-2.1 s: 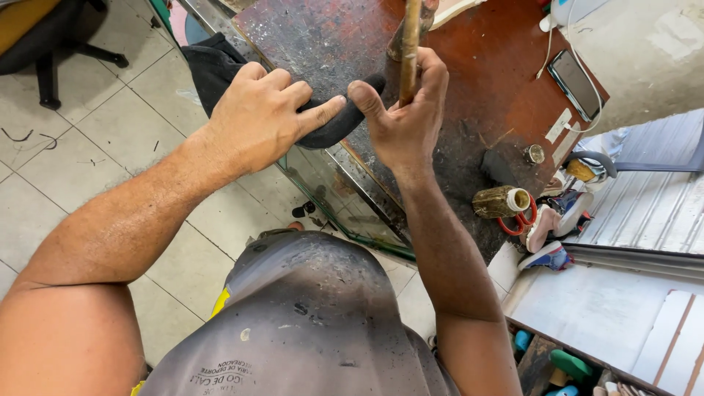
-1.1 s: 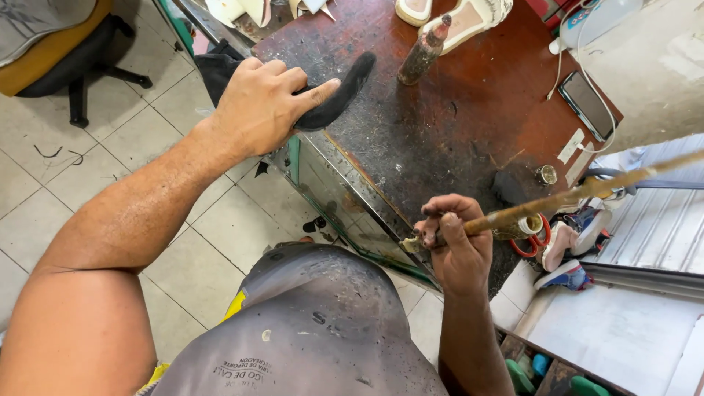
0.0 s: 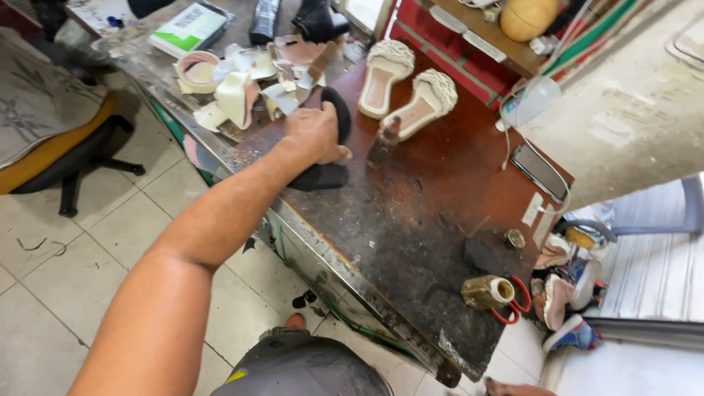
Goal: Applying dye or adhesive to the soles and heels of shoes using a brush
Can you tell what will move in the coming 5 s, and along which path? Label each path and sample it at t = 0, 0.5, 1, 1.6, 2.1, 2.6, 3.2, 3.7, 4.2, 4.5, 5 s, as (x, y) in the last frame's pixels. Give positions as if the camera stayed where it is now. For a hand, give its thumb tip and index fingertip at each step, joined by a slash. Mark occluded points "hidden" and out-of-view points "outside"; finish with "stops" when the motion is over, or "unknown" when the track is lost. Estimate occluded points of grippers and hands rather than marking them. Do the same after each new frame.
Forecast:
glue-crusted wooden brush: (533, 365) (643, 330) (495, 240) (439, 213) stops
small glue jar: (486, 291) (486, 291) (486, 291) (484, 285) (491, 324) outside outside outside (427, 310) (410, 248) (412, 249)
small round jar lid: (514, 239) (514, 239) (513, 239) (512, 240) (533, 327) outside outside (484, 343) (451, 295) (430, 240) (425, 244)
left hand: (349, 156)/(323, 107) (381, 235)/(377, 179) (450, 342)/(449, 304) (488, 313)/(475, 260) (483, 343)/(497, 296) outside outside outside (426, 375)/(411, 308) outside outside

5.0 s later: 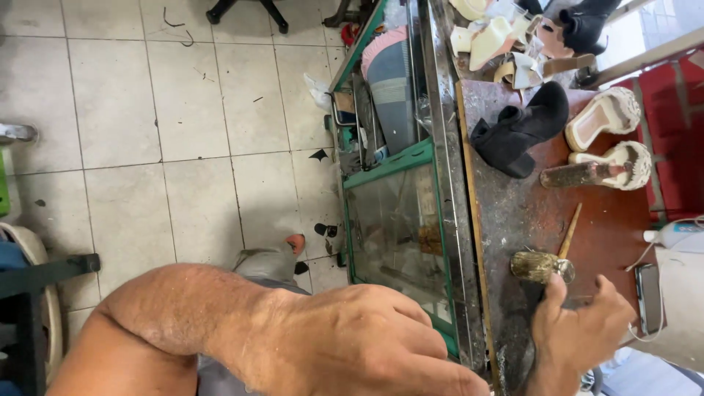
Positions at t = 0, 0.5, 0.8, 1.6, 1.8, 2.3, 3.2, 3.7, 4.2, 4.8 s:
office chair with gray leaf-pattern cover: (248, 6) (248, 6) (248, 6) (248, 6) (248, 6) outside outside outside stops
left hand: outside (169, 110)/(208, 154) (155, 84)/(177, 57) outside outside outside outside outside outside outside
right hand: (553, 272)/(595, 277) (330, 192)/(346, 186) (283, 158)/(290, 151) (316, 10)/(322, 11) outside outside outside outside outside outside

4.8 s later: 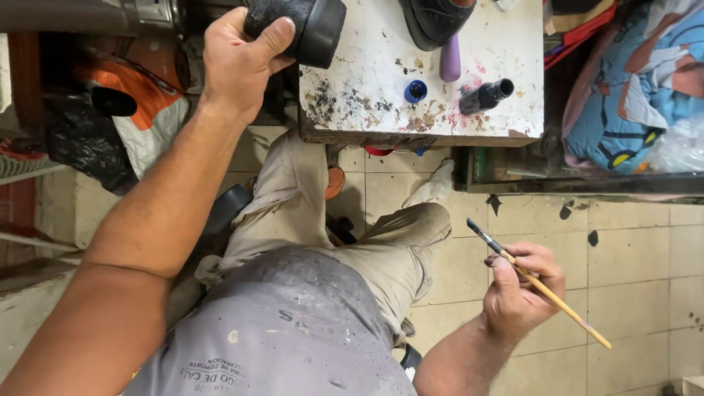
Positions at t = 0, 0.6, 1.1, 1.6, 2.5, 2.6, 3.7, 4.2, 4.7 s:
thin wooden paintbrush with black tip: (538, 284) (541, 304) (546, 286) (542, 277) outside outside (634, 100) (605, 81) (555, 83)
black leather dress shoe: (292, 24) (328, 36) (316, 27) (316, 27) outside outside hidden hidden hidden
black leather dress shoe: (437, 19) (437, 19) (449, 23) outside (191, 208) (211, 203) (320, 113) (311, 120) (315, 117)
left hand: (289, 24)/(276, 27) (347, 64)/(317, 46) (448, 49)/(445, 58) (433, 22)/(375, 22) (98, 309)/(68, 274) (124, 301)/(90, 271) (302, 184)/(297, 161) (290, 194)/(285, 161) (296, 195)/(292, 162)
right hand: (501, 259)/(522, 263) (501, 279)/(520, 283) (509, 264)/(525, 267) (503, 255)/(518, 257) (335, 22)/outside (348, 4)/outside (602, 98)/(605, 96) (568, 85)/(575, 78) (533, 83)/(538, 86)

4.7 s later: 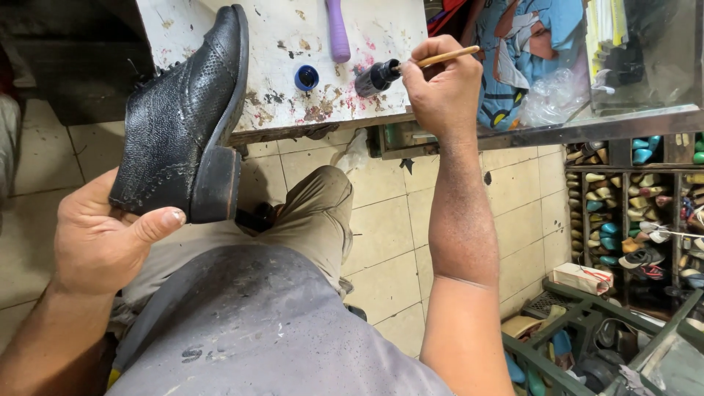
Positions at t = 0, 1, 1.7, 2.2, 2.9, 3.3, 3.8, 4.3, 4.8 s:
thin wooden paintbrush with black tip: (431, 61) (468, 81) (457, 86) (476, 90) (376, 175) (365, 174) (382, 173) (382, 156) (378, 163)
black leather dress shoe: (185, 119) (204, 116) (208, 121) (208, 127) (220, 130) (217, 133) (225, 128) stops
left hand: (181, 216)/(167, 178) (211, 210)/(197, 170) (214, 213)/(199, 169) (216, 206)/(202, 173) (221, 198)/(226, 185) (225, 202)/(228, 190) (224, 199)/(224, 182) (226, 195)/(217, 183) (224, 198)/(215, 184)
right hand: (412, 61)/(416, 64) (472, 71)/(475, 73) (434, 74)/(439, 69) (477, 75)/(476, 82) (337, 182)/(347, 170) (316, 176)/(339, 167) (321, 170)/(347, 161) (323, 156)/(347, 161) (319, 162)/(345, 166)

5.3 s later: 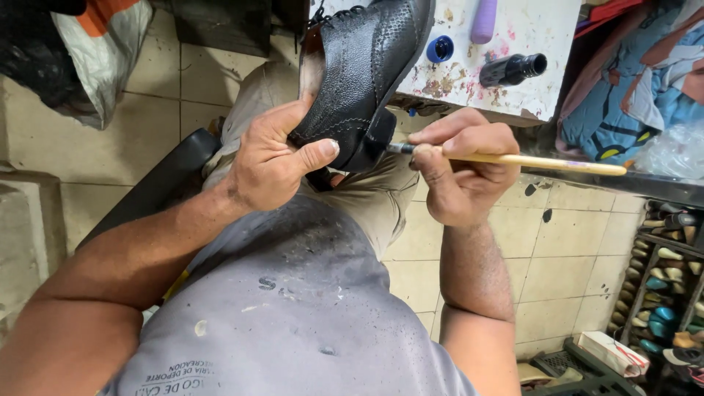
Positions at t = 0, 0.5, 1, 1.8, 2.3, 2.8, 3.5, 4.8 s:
thin wooden paintbrush with black tip: (504, 158) (500, 172) (501, 132) (510, 104) (527, 19) outside (535, 20) (509, 79)
black leather dress shoe: (361, 75) (358, 77) (358, 78) (337, 74) (329, 74) stops
left hand: (343, 142)/(338, 126) (342, 140)/(337, 126) (338, 142)/(332, 131) (298, 144)/(310, 115) (280, 147)/(292, 125) (269, 147)/(275, 135) (272, 153)/(250, 152) (280, 154)/(257, 153)
right hand: (430, 124)/(459, 140) (424, 138)/(452, 152) (439, 111)/(468, 124) (456, 75)/(481, 80) (468, 10)/(491, 14) outside (443, 26)/(474, 19) (435, 69)/(466, 76)

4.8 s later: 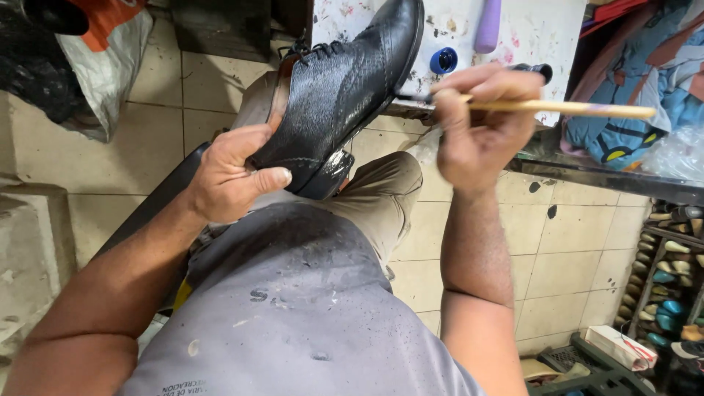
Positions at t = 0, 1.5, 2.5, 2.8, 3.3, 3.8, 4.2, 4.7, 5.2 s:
thin wooden paintbrush with black tip: (519, 106) (483, 200) (431, 68) (423, 58) (442, 72) (345, 152) (344, 156) (417, 66) (455, 74)
black leather dress shoe: (336, 97) (262, 136) (285, 72) (286, 71) (289, 62) (300, 65) (304, 62) (300, 58) (301, 49)
left hand: (290, 175)/(267, 173) (260, 173)/(222, 156) (285, 100)/(250, 83) (287, 97)/(262, 77) (294, 87)/(261, 76) (307, 82)/(258, 94) (312, 69)/(265, 93) (311, 32)/(259, 52) (314, 32)/(306, 43)
right hand: (444, 94)/(476, 102) (414, 182)/(451, 179) (368, 72)/(387, 75) (366, 64)/(380, 70) (374, 86)/(387, 95) (332, 136)/(344, 138) (336, 142)/(343, 149) (392, 65)/(411, 61) (423, 61)/(436, 69)

